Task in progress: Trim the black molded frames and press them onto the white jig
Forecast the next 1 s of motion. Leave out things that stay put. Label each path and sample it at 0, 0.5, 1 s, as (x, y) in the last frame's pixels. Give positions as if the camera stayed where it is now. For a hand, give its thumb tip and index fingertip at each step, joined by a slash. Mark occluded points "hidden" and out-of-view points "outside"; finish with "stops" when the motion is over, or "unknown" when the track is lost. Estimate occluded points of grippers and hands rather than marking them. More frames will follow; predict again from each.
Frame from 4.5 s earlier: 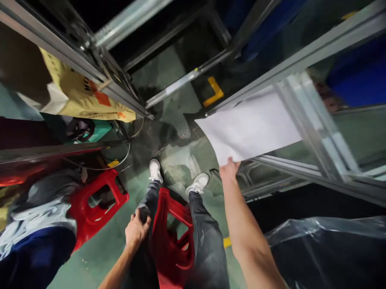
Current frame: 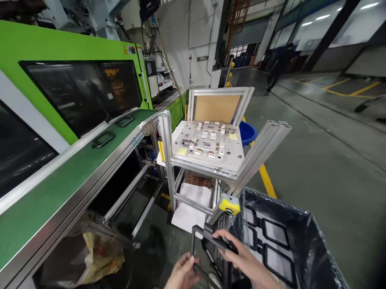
black molded frame: (206, 255) (152, 235) (161, 215)
black molded frame: (221, 243) (209, 158) (209, 142)
left hand: (186, 254)/(189, 254) (136, 248)/(139, 242) (148, 228)/(148, 224)
right hand: (223, 249)/(216, 238) (195, 162)/(199, 152) (203, 154)/(202, 148)

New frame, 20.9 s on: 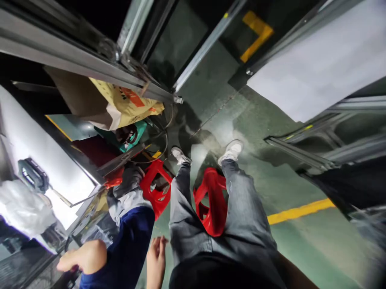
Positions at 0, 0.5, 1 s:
left hand: (163, 228)/(165, 231) (170, 185)/(164, 180) (173, 211)/(174, 219)

